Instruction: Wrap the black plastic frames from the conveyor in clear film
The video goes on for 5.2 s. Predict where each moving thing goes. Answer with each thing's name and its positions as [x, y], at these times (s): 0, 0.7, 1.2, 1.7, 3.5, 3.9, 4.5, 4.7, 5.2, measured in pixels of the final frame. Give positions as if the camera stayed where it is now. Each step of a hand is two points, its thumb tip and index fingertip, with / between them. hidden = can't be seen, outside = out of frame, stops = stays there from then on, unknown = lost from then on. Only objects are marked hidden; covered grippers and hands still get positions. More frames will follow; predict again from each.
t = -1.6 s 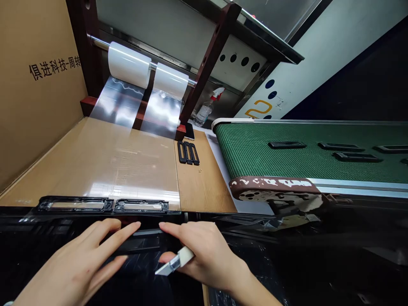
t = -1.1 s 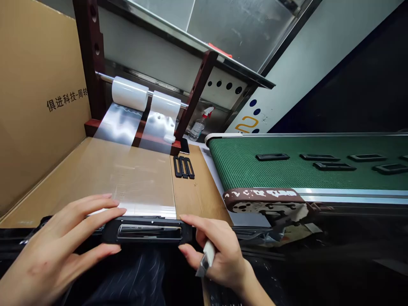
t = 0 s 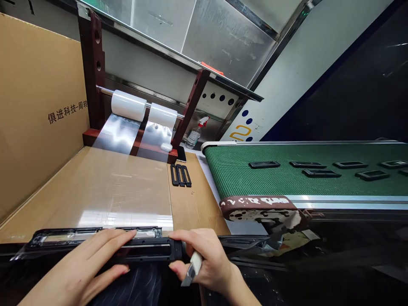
black plastic frame: [144, 250] [129, 244] [63, 262] [9, 277] [123, 222] [178, 214] [163, 235] [157, 240] [149, 211]
white utility knife: [193, 268] [193, 207] [199, 211] stops
orange air blow gun: hidden hidden [116, 254] [94, 263] hidden hidden hidden hidden hidden
left hand: [123, 266]/[134, 229] [113, 260]/[122, 233] unknown
right hand: [171, 273]/[168, 236] [188, 205]/[187, 196] [125, 252]/[124, 247] [97, 282]/[98, 268] [157, 250]/[160, 225] [222, 237]/[230, 212] [201, 251]/[174, 233] [176, 256]/[163, 259] [161, 220]/[159, 205]

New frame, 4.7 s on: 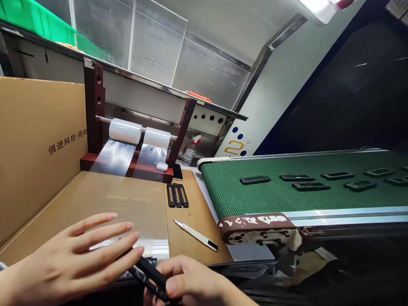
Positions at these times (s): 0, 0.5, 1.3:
black plastic frame: [147, 275] [143, 239] [134, 244]
left hand: [109, 279]/[134, 254] [121, 202]/[125, 212] [128, 230]/[131, 224]
right hand: [164, 294]/[152, 299] [155, 250]/[153, 231] [147, 259]/[146, 234]

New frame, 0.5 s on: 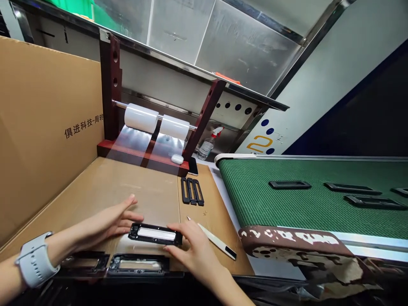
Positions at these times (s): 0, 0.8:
black plastic frame: [156, 235] [146, 238]
left hand: [135, 194]/[138, 202] [140, 224]/[143, 217]
right hand: [168, 248]/[167, 229] [159, 255]/[159, 230]

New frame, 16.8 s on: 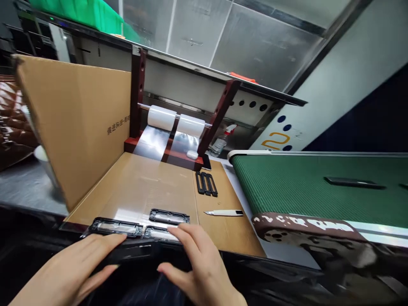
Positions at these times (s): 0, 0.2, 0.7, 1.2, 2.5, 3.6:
black plastic frame: [133, 251] [170, 235] [184, 219] [178, 222] [184, 221] [172, 204]
left hand: [122, 261]/[131, 233] [151, 244]/[159, 218] [155, 220]/[166, 197] [149, 221]/[161, 202] [154, 209]/[173, 203] [167, 175]/[162, 185]
right hand: [158, 268]/[166, 240] [191, 241]/[193, 222] [208, 229]/[211, 212] [201, 237]/[205, 216] [208, 234]/[188, 236] [182, 211]/[182, 200]

